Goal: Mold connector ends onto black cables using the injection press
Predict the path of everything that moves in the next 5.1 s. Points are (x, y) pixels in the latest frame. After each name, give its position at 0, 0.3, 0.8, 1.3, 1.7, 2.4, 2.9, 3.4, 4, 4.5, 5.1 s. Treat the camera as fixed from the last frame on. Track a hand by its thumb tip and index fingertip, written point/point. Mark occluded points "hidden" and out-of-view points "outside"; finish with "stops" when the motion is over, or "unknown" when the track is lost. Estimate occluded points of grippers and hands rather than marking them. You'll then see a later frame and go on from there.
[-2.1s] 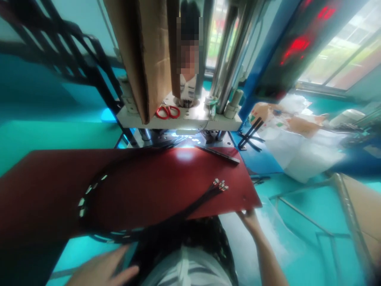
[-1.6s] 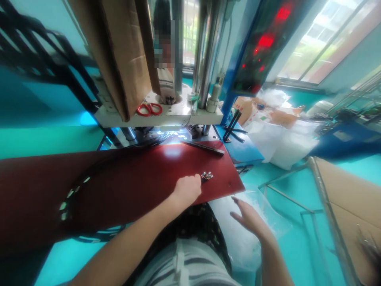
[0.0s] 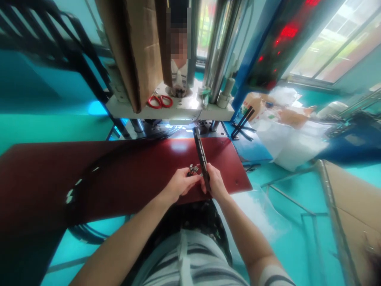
slotted metal fixture bar: (202, 159) (199, 159) (196, 158) (197, 159) (196, 160) (194, 160) (194, 161) (193, 161) (191, 162) (187, 164) (191, 163)
left hand: (202, 175)/(197, 178) (204, 179)/(201, 183) (200, 174)/(196, 179) (197, 173)/(192, 178) (199, 174)/(196, 179) (195, 170)/(192, 177) (195, 169)/(192, 175) (188, 166)/(189, 168) (191, 171)/(187, 176) (189, 169)/(185, 174) (172, 160)/(173, 163)
right hand: (209, 163)/(199, 167) (205, 165)/(199, 171) (202, 167)/(195, 171) (203, 167)/(198, 160) (202, 168)/(197, 161) (199, 168)/(194, 161) (200, 168)/(195, 161) (199, 169)/(194, 162) (198, 170)/(194, 163) (194, 172)/(189, 164) (197, 171)/(193, 163)

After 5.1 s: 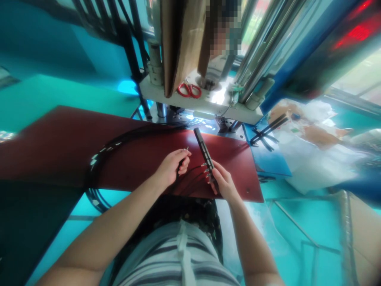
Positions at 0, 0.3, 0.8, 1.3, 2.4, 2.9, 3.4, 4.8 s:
slotted metal fixture bar: (207, 160) (206, 159) (204, 161) (201, 161) (202, 161) (199, 162) (200, 161) (196, 162)
left hand: (190, 152)/(190, 155) (196, 153)/(196, 160) (203, 158)/(200, 166) (201, 157)/(199, 164) (195, 157)/(193, 164) (195, 159)/(192, 164) (197, 162)/(195, 165) (189, 155)/(186, 160)
right hand: (213, 169)/(208, 160) (212, 169)/(207, 160) (213, 169)/(205, 161) (208, 170)/(202, 161) (212, 171)/(205, 163) (210, 172)/(202, 164) (209, 172)/(203, 163) (206, 172)/(199, 165)

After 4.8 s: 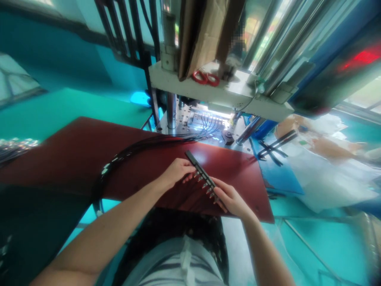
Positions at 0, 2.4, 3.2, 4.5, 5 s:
black cable bundle with connectors: (185, 195) (198, 190) stops
black cable bundle with connectors: (118, 156) (126, 153) (108, 179) (124, 180) (101, 188)
slotted metal fixture bar: (205, 178) (223, 182) stops
slotted metal fixture bar: hidden (215, 125) (237, 149) (242, 174) (242, 174)
clear plastic runner scrap: hidden hidden (242, 189) (325, 204) hidden
left hand: (197, 169)/(194, 174) (215, 153)/(215, 153) (219, 226)/(208, 235) (220, 235)/(208, 243) (212, 153)/(205, 169)
right hand: (214, 187)/(206, 179) (235, 122)/(233, 123) (267, 160)/(263, 162) (319, 217)/(312, 220) (250, 206)/(245, 199)

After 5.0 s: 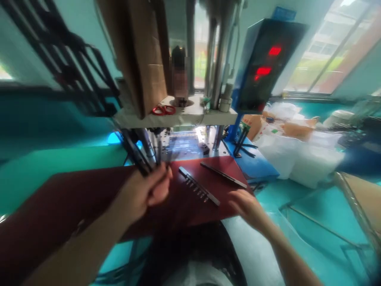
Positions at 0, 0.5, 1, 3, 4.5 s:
black cable bundle with connectors: (187, 203) (187, 207) (187, 206) (190, 178) (190, 182)
black cable bundle with connectors: (80, 226) (86, 190) (90, 167) stops
slotted metal fixture bar: (199, 186) (195, 179) (194, 180) hidden hidden
right hand: (232, 200)/(228, 195) (219, 194)/(214, 189) (220, 194)/(215, 191) (194, 144)/(191, 142) (196, 145)/(194, 144)

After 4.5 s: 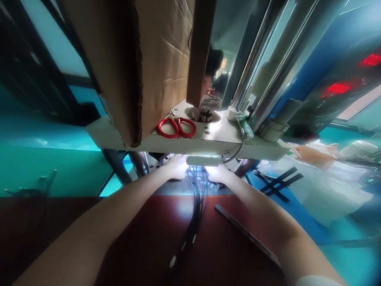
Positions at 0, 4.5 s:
black cable bundle with connectors: (193, 226) (152, 268)
left hand: (184, 170)/(189, 166) outside
right hand: (209, 172)/(205, 169) outside

